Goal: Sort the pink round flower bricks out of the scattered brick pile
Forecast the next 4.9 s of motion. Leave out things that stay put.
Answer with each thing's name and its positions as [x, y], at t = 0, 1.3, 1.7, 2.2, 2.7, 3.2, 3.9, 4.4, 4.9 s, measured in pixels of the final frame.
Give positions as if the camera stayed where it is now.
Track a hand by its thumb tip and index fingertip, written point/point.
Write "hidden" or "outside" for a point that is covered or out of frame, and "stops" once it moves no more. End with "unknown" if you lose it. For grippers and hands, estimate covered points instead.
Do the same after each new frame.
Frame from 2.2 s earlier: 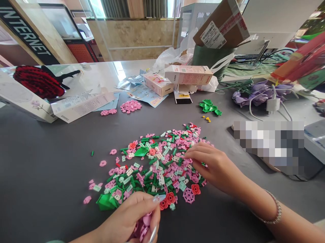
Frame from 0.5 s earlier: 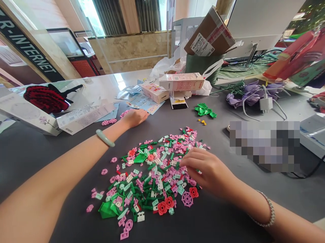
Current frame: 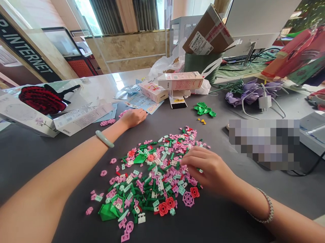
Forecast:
left hand: [145, 119]/[145, 115] [145, 117]/[144, 112] [144, 116]/[144, 112] [145, 116]/[145, 112] [145, 116]/[145, 111] [146, 115]/[145, 111] [145, 114]/[144, 111] [138, 109]/[136, 102] [148, 118]/[139, 101]
right hand: [188, 164]/[181, 169] [220, 136]/[211, 133] [218, 137]/[209, 138] [218, 138]/[209, 140] [217, 137]/[209, 140] [217, 138]/[208, 141] [216, 138]/[207, 143] [219, 139]/[210, 145] [220, 141]/[210, 148]

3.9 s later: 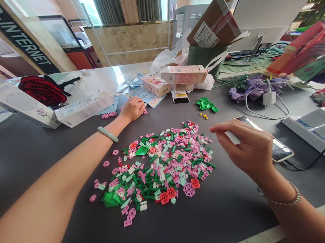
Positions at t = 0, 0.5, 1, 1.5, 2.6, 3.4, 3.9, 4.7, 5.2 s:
pink round flower brick: [115, 152] [115, 152] [115, 152] [115, 152] [115, 152] [102, 150] [93, 149] hidden hidden
pink round flower brick: [106, 163] [106, 163] [106, 163] [106, 163] [106, 163] [106, 163] [106, 163] [97, 159] [91, 156]
left hand: [147, 107]/[145, 105] [139, 102]/[137, 95] [150, 112]/[140, 94] [144, 107]/[133, 98] [121, 131]/[121, 124] [119, 151]/[112, 155] [96, 150]/[91, 152] [116, 163]/[101, 171] [95, 153]/[89, 165]
right hand: [219, 130]/[210, 135] [222, 130]/[213, 136] [223, 133]/[213, 139] [221, 133]/[212, 140] [216, 136]/[209, 142] [212, 139]/[205, 144] [211, 140]/[205, 145] [211, 141]/[204, 146] [209, 142]/[202, 148]

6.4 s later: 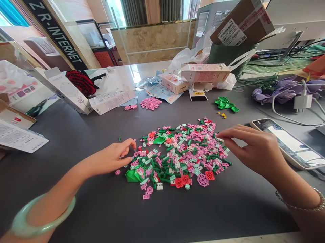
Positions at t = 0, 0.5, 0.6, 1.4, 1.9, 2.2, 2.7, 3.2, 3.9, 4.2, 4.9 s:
left hand: [133, 157]/[134, 153] [142, 153]/[135, 155] [143, 154]/[134, 157] [142, 157]/[126, 158] [139, 156]/[125, 158] [136, 148]/[121, 152] [122, 134]/[113, 141] [124, 139]/[115, 141] [125, 137]/[120, 139] stops
right hand: [224, 136]/[218, 140] [222, 138]/[217, 141] [222, 138]/[217, 142] [222, 138]/[216, 143] [221, 139]/[215, 143] [221, 139]/[215, 143] [214, 141]/[207, 145] [154, 145]/[151, 144] [157, 147]/[157, 147] [156, 148]/[159, 147] [156, 103]/[159, 103]

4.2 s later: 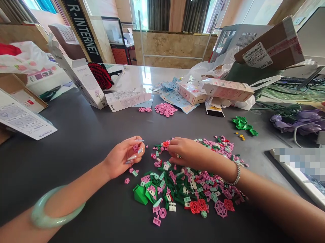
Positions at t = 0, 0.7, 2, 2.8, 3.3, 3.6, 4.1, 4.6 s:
left hand: [142, 143]/[138, 146] [142, 142]/[139, 144] [141, 143]/[137, 144] [139, 138]/[140, 142] [181, 136]/[189, 137] [192, 121]/[199, 119] [199, 129]/[207, 130] [195, 127]/[206, 125]
right hand: [171, 159]/[174, 159] [173, 110]/[175, 111] [139, 113]/[138, 110] [229, 153]/[223, 153] [207, 151]/[200, 150] [199, 150]/[199, 152] [217, 139]/[214, 139] [236, 132]/[227, 132]

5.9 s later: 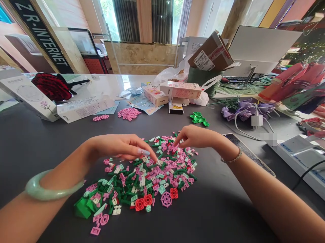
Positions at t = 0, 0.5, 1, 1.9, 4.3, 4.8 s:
left hand: [145, 155]/[150, 152] [148, 157]/[158, 143] [149, 157]/[157, 147] [153, 172]/[160, 166] unknown
right hand: [181, 145]/[175, 148] [183, 158]/[171, 157] [183, 170]/[164, 156] [191, 177]/[174, 171] [193, 151]/[184, 146] [191, 157]/[181, 153]

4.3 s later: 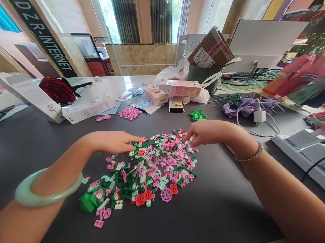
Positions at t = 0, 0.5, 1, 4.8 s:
right hand: [193, 148]/[184, 144] [190, 154]/[180, 150] [188, 157]/[180, 152] [171, 160]/[177, 168]

